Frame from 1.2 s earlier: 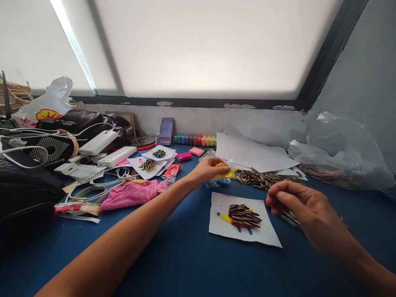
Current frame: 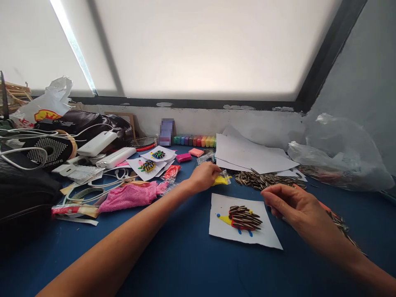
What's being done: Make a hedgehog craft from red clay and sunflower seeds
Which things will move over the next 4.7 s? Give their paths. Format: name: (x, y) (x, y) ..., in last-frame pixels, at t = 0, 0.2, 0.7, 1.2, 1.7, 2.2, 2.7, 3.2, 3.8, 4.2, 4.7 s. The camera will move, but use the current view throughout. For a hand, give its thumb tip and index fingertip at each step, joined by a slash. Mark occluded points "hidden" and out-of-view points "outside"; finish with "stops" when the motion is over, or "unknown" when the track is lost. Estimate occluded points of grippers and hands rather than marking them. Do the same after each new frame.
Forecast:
small yellow clay ball: (262, 192) (265, 194) hidden hidden hidden hidden hidden (258, 199) (249, 199) (251, 197) (255, 195)
left hand: (218, 172)/(222, 172) (217, 172)/(221, 172) (275, 185)/(281, 205) (266, 173)/(256, 184) (280, 183)/(298, 209) (271, 194)/(275, 196) (270, 193)/(275, 185) (226, 197)/(234, 196) (224, 200)/(234, 200) (222, 206)/(235, 200) (222, 206)/(235, 200)
right hand: (262, 192)/(262, 200) (261, 193)/(263, 195) (270, 190)/(265, 186) (275, 188)/(269, 169) (267, 191)/(261, 179) (265, 196)/(266, 177) (262, 196)/(259, 197) (257, 201)/(256, 203) (248, 197)/(248, 205) (244, 199)/(244, 207) (247, 204)/(242, 206)

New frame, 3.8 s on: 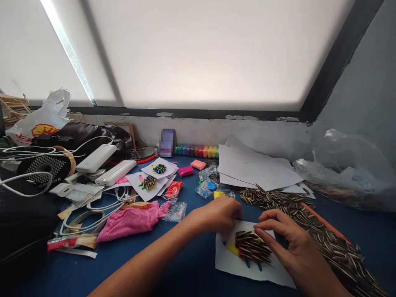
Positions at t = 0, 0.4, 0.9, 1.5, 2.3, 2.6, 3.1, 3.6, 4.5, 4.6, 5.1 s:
small yellow clay ball: (256, 229) (258, 227) (261, 224) (265, 222) hidden hidden (249, 218) hidden hidden hidden hidden
left hand: (228, 224)/(238, 223) (226, 231)/(240, 222) (226, 231)/(240, 222) (231, 234)/(238, 235) (233, 233)/(238, 232) (230, 232)/(235, 232) (229, 230)/(237, 232) (235, 232)/(239, 234) stops
right hand: (255, 229)/(255, 235) (251, 229)/(250, 235) (254, 233)/(248, 234) (265, 218)/(262, 221) (245, 216)/(247, 229) (244, 221)/(249, 234) (242, 221)/(245, 229) (247, 224)/(247, 234) (247, 226)/(247, 236) (247, 226)/(247, 236) (250, 218)/(242, 226)

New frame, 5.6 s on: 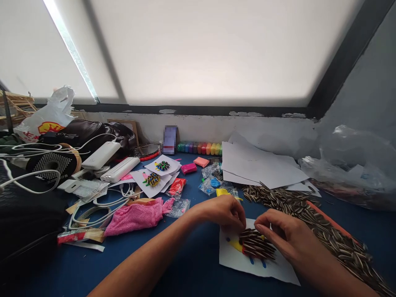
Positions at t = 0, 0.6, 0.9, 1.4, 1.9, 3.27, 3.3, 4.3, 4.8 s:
small yellow clay ball: hidden hidden hidden (254, 225) hidden (252, 233) stops
left hand: (242, 230)/(245, 230) (243, 230)/(244, 230) (243, 229)/(244, 229) (247, 230)/(251, 229) (260, 226)/(256, 227) (239, 224)/(245, 226) (239, 224)/(245, 227) (241, 226)/(246, 229) (242, 227)/(245, 228)
right hand: (256, 223)/(255, 235) (254, 225)/(250, 233) (256, 224)/(247, 230) (256, 224)/(251, 228) (264, 218)/(259, 215) (258, 230)/(254, 237) (258, 230)/(254, 236) (258, 228)/(254, 233) (256, 226)/(255, 231)

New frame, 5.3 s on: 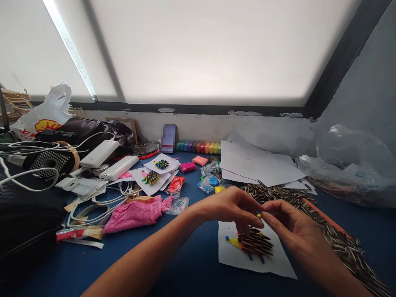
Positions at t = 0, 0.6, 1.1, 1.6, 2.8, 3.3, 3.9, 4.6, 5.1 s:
small yellow clay ball: (259, 215) hidden hidden hidden hidden (265, 213) (250, 225) stops
left hand: (265, 227)/(271, 223) (287, 204)/(297, 202) (241, 170)/(285, 181) (252, 173)/(315, 189) (289, 205)/(280, 188) (244, 200)/(250, 201) (230, 217)/(240, 217) stops
right hand: (262, 210)/(259, 211) (259, 220)/(270, 185) (251, 268)/(261, 202) (263, 249)/(280, 190) (278, 216)/(273, 205) (265, 215)/(263, 217) (254, 226)/(248, 225) (256, 224)/(252, 228) (255, 226)/(251, 231)

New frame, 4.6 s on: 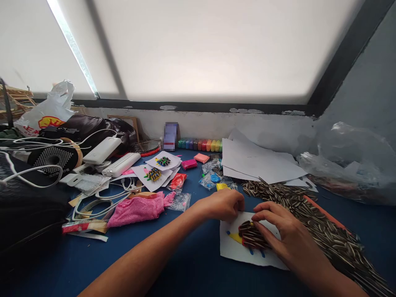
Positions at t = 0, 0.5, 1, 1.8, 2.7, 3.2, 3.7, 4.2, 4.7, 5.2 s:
yellow clay in clear plastic packet: (222, 186) (222, 186) (222, 186) (222, 186) (229, 190) (232, 192) (238, 187) (235, 193) (238, 195) (237, 199)
left hand: (231, 212)/(241, 213) (234, 212)/(241, 213) (232, 213)/(241, 213) (234, 214)/(241, 213) (239, 205)/(246, 206) (226, 190)/(231, 184) (235, 192)/(236, 182) (233, 194)/(239, 186) (235, 195)/(240, 189) (239, 193)/(240, 190)
right hand: (257, 220)/(253, 223) (256, 221)/(252, 226) (258, 221)/(253, 224) (258, 225)/(255, 231) (278, 214)/(272, 225) (280, 216)/(272, 222) (271, 209)/(268, 212) (254, 191)/(250, 196) (246, 195)/(246, 198) (245, 193)/(246, 199)

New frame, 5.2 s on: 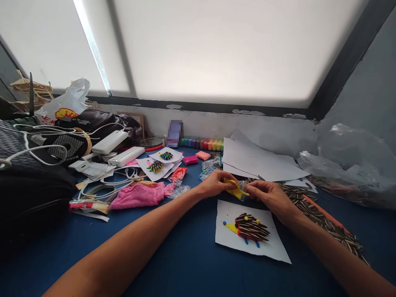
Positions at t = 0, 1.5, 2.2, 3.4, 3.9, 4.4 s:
yellow clay in clear plastic packet: (235, 190) (234, 185) (233, 186) (227, 182) (225, 178) (225, 178)
small yellow clay ball: hidden hidden hidden hidden (270, 222) (262, 224)
left hand: (237, 187)/(239, 185) (237, 191)/(240, 179) (242, 191)/(241, 176) (236, 180)/(238, 182) (243, 197)/(242, 203) (244, 200)/(243, 206)
right hand: (243, 185)/(244, 193) (241, 190)/(238, 189) (243, 190)/(240, 192) (278, 210)/(285, 232) (269, 220)/(275, 236) (262, 224)/(259, 226)

